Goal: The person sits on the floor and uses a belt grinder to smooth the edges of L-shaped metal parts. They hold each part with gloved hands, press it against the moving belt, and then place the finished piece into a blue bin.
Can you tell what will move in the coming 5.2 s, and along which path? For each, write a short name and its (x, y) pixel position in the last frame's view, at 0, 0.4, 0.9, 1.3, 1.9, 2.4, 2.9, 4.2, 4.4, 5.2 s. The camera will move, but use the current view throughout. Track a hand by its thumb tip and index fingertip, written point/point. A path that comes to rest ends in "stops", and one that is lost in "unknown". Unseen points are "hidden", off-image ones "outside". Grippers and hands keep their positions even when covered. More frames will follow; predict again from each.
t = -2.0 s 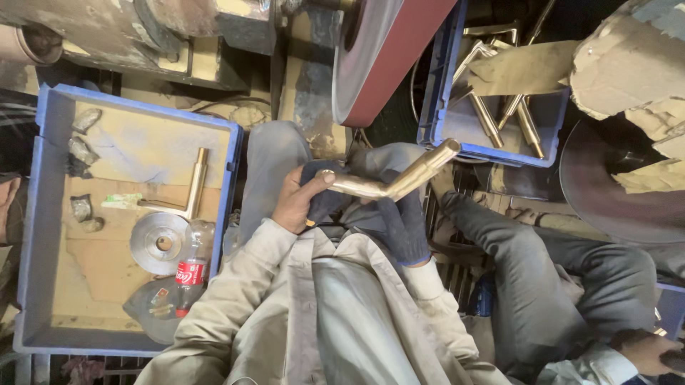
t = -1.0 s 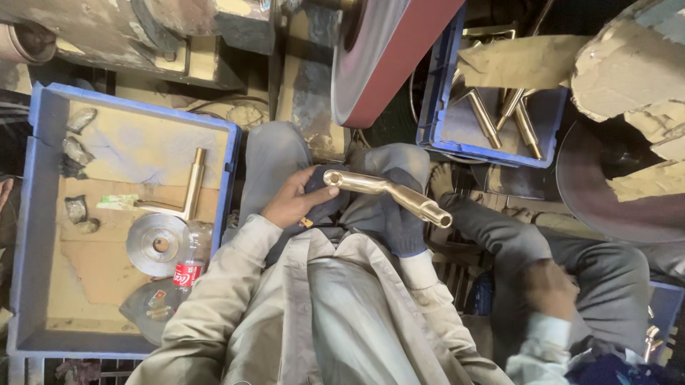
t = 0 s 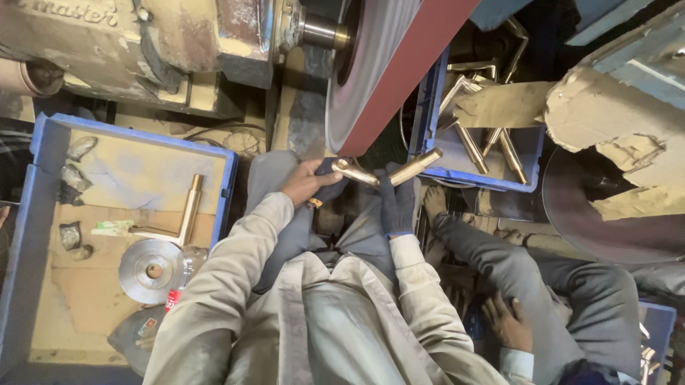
L-shaped brass part: (385, 180) (381, 177) (376, 178) (377, 178) (383, 189) (376, 185) (366, 172) (384, 196) (383, 201) (370, 173)
left hand: (340, 176)/(343, 167) (341, 171)/(344, 166) (338, 165)/(341, 167) (338, 168)/(341, 168) (334, 173)/(339, 163) (332, 163)/(337, 161) (323, 154)/(325, 155) (336, 174)/(339, 170) (334, 183)/(341, 170) (327, 155)/(331, 154)
right hand: (383, 177)/(388, 168) (383, 170)/(387, 163) (379, 161)/(378, 169) (377, 165)/(379, 172) (382, 179)/(382, 175) (384, 167)/(382, 164) (365, 167)/(377, 145) (385, 185)/(396, 169) (402, 189)/(399, 173) (381, 159)/(385, 146)

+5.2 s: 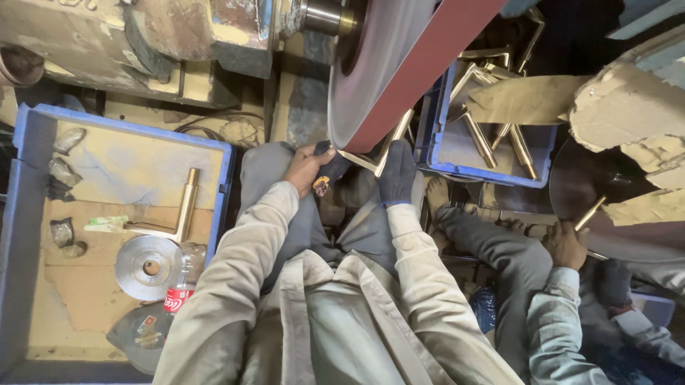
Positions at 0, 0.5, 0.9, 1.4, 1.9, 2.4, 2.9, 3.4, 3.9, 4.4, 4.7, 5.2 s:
L-shaped brass part: (378, 170) (369, 163) (364, 161) (367, 165) (371, 166) (364, 160) (364, 162) (373, 169) (365, 161) (377, 193) (402, 201) (379, 166)
dark cloth pad with yellow edge: (332, 170) (328, 165) (322, 164) (323, 167) (325, 166) (320, 164) (320, 166) (325, 170) (317, 166) (320, 210) (330, 228) (326, 207)
left hand: (333, 151)/(337, 149) (328, 145)/(331, 149) (322, 145)/(326, 149) (323, 148)/(327, 147) (327, 149)/(331, 149) (321, 145)/(325, 145) (322, 147)/(327, 146) (329, 154)/(333, 151) (322, 149)/(326, 147) (328, 197)/(329, 177) (336, 217)/(337, 185) (341, 196)/(338, 178)
right hand: (390, 156)/(395, 143) (375, 148)/(384, 132) (377, 140)/(376, 132) (377, 145)/(380, 136) (387, 143)/(381, 144) (379, 141)/(375, 133) (381, 140)/(378, 135) (388, 156)/(386, 148) (375, 143)/(379, 133) (382, 197)/(395, 172) (397, 206)/(413, 180) (377, 169)/(387, 155)

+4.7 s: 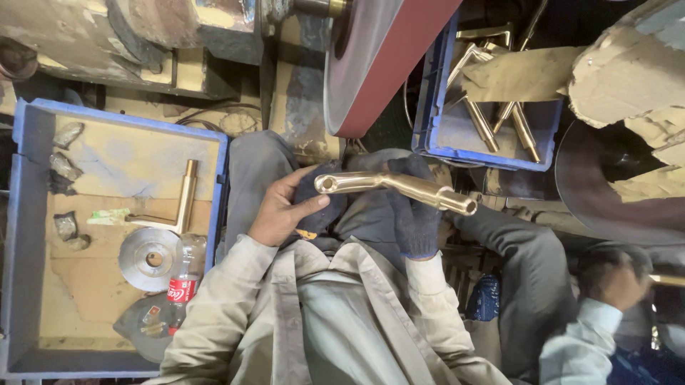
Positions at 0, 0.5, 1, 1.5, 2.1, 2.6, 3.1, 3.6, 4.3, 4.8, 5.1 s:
L-shaped brass part: (394, 182) (372, 149) (361, 138) (367, 139) (350, 139) (354, 142) (349, 143) (348, 139) (368, 155) (367, 206) (365, 206)
dark cloth pad with yellow edge: (321, 212) (319, 192) (319, 175) (332, 171) (317, 170) (334, 165) (327, 169) (318, 168) (322, 178) (319, 192) (320, 183)
left hand: (326, 201)/(328, 169) (334, 180)/(331, 162) (328, 160)/(329, 148) (342, 153)/(343, 145) (323, 154)/(323, 143) (343, 148)/(341, 141) (336, 149)/(332, 140) (325, 150)/(326, 138) (330, 155)/(332, 149) (313, 153)/(325, 148) (348, 190)/(332, 153)
right hand: (389, 187)/(405, 161) (372, 152)/(382, 137) (365, 134)/(373, 125) (375, 130)/(384, 118) (362, 132)/(368, 122) (378, 126)/(377, 121) (372, 125)/(374, 114) (366, 127)/(368, 116) (373, 145)/(373, 139) (367, 221)/(386, 201) (372, 226)/(395, 208)

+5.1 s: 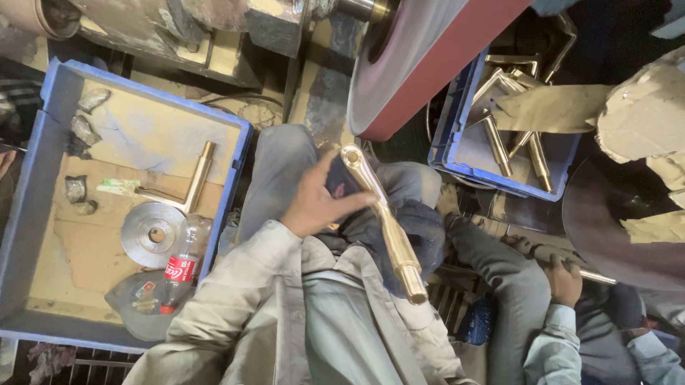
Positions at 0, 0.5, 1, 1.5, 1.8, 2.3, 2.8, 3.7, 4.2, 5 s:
L-shaped brass part: (385, 217) (380, 220) (391, 226) (382, 227) (390, 220) (407, 197) (398, 160) (393, 160) (383, 156) (380, 158)
dark cloth pad with yellow edge: (341, 188) (346, 212) (347, 218) (348, 211) (346, 227) (340, 210) (340, 173) (339, 172) (338, 166) (333, 168)
left hand: (369, 199)/(358, 160) (347, 170)/(355, 186) (337, 167)/(353, 182) (374, 217)/(358, 189) (365, 210)/(362, 183) (348, 198)/(355, 176) (348, 158)/(352, 154) (345, 155)/(350, 152) (344, 146)/(346, 151) (336, 149)/(339, 148)
right hand: (390, 237)/(417, 223) (367, 234)/(389, 222) (362, 231)/(385, 222) (367, 236)/(392, 232) (379, 231)/(406, 216) (413, 196)/(426, 180) (408, 150)/(409, 142) (408, 146)/(412, 135) (400, 135)/(399, 128) (398, 140)/(402, 128)

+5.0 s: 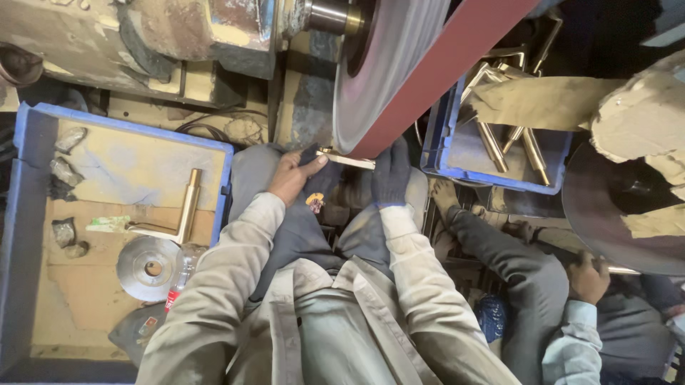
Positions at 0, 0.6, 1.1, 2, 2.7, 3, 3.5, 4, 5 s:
L-shaped brass part: (369, 165) (360, 161) (361, 160) (354, 161) (385, 194) (382, 183) (377, 169) (375, 167) (354, 162)
dark cloth pad with yellow edge: (322, 180) (315, 174) (314, 175) (308, 175) (319, 198) (324, 190) (328, 183) (328, 180) (315, 178)
left hand: (323, 160)/(327, 158) (316, 150)/(319, 154) (316, 153)/(319, 154) (310, 152)/(312, 154) (332, 185)/(335, 171) (333, 171)/(338, 167) (334, 160)/(338, 160) (331, 159)/(334, 158) (315, 155)/(319, 155)
right hand: (385, 146)/(388, 133) (370, 141)/(372, 135) (375, 142)/(379, 132) (370, 139)/(365, 147) (383, 186)/(387, 169) (391, 164)/(384, 160) (381, 172)/(380, 153) (387, 152)/(376, 150) (374, 148)/(367, 152)

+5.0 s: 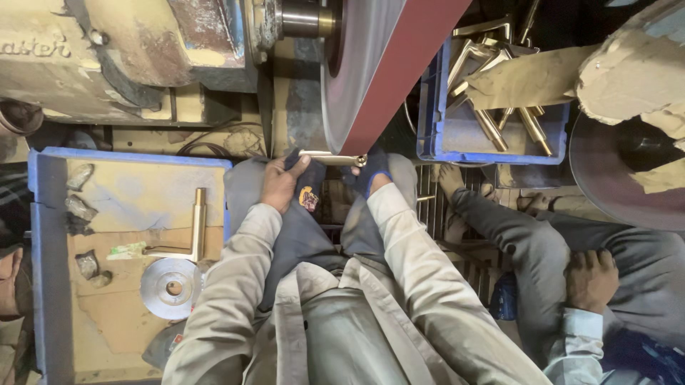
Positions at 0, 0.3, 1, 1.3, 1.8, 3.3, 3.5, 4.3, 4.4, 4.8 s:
L-shaped brass part: (348, 160) (345, 160) (336, 161) (342, 161) (362, 163) (339, 220) (338, 216) (335, 218) (336, 217) (339, 203)
dark cloth pad with yellow edge: (309, 181) (307, 181) (299, 183) (303, 183) (320, 183) (312, 194) (314, 194) (316, 197) (317, 196) (319, 189)
left hand: (307, 158)/(311, 157) (303, 158)/(308, 161) (293, 161)/(298, 160) (299, 161)/(305, 163) (321, 162)/(325, 160) (323, 171)/(332, 167) (326, 173)/(333, 168) (326, 170)/(336, 170) (326, 167)/(335, 170) (322, 163)/(332, 166)
right hand: (367, 144)/(361, 149) (368, 142)/(359, 146) (349, 149)/(345, 148) (358, 146)/(353, 148) (375, 149)/(368, 149) (372, 215)/(352, 215) (372, 215)/(357, 212) (366, 218)/(354, 215) (367, 217)/(354, 215) (370, 200)/(360, 199)

